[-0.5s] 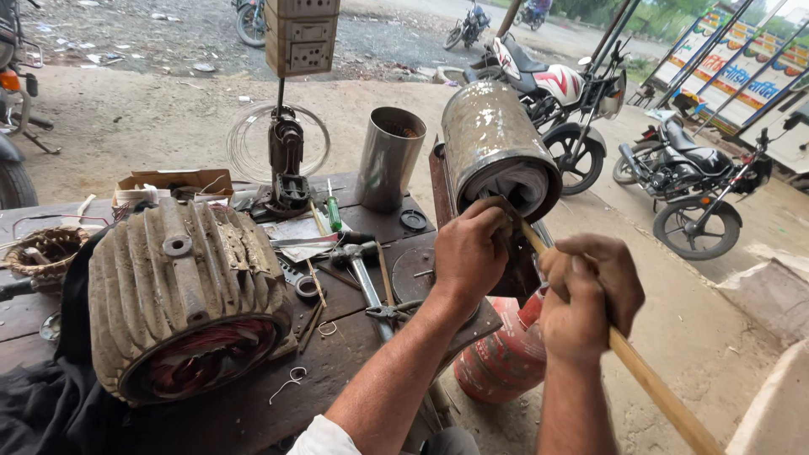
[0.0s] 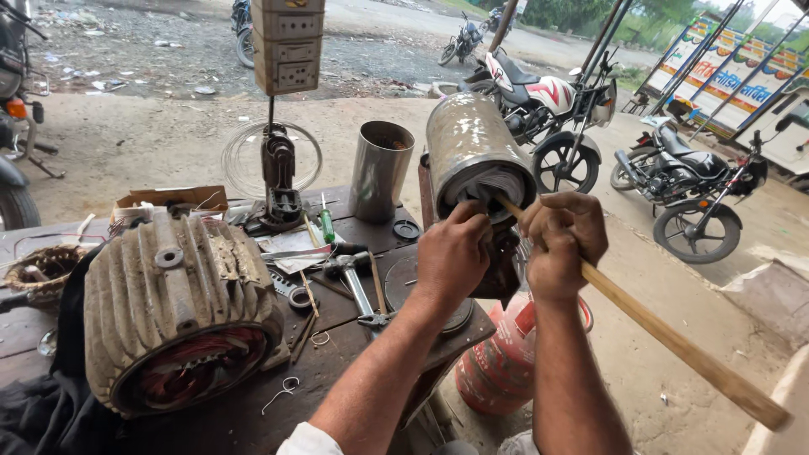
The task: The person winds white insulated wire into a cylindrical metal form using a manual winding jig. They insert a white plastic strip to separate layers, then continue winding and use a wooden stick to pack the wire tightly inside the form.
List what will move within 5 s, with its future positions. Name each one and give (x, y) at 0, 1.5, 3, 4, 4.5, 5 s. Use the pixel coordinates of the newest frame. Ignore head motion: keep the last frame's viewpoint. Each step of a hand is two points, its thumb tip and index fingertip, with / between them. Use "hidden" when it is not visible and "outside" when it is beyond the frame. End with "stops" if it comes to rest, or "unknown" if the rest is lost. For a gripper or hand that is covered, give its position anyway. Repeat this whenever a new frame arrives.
long wooden stick: (622, 298) (586, 309) (585, 305) (593, 355) (611, 375) (634, 371)
left hand: (478, 237)/(485, 234) (493, 256)/(487, 262) (486, 248)/(490, 240) (436, 215)/(440, 188) (487, 168)/(538, 145) (483, 170)/(497, 124)
right hand: (550, 214)/(547, 199) (553, 270)/(542, 242) (534, 222)/(519, 218) (550, 251)/(539, 246) (598, 296)/(563, 283) (617, 295)/(574, 280)

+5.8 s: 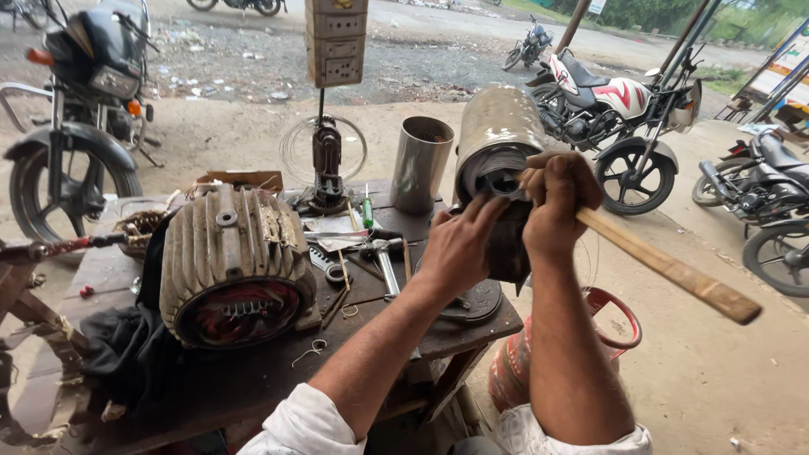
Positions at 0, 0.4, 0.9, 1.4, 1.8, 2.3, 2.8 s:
long wooden stick: (626, 241) (633, 230) (620, 241) (618, 289) (590, 278) (557, 266) (568, 310)
left hand: (485, 249)/(500, 195) (489, 249)/(508, 197) (487, 249)/(509, 202) (482, 243)/(495, 211) (492, 245)/(492, 212) (478, 244)/(482, 223) (483, 244)/(483, 227)
right hand: (563, 158)/(537, 168) (558, 142)/(529, 163) (582, 164)/(550, 191) (586, 198)/(561, 210) (552, 181)/(528, 187) (529, 170)/(513, 184) (572, 249)/(542, 256)

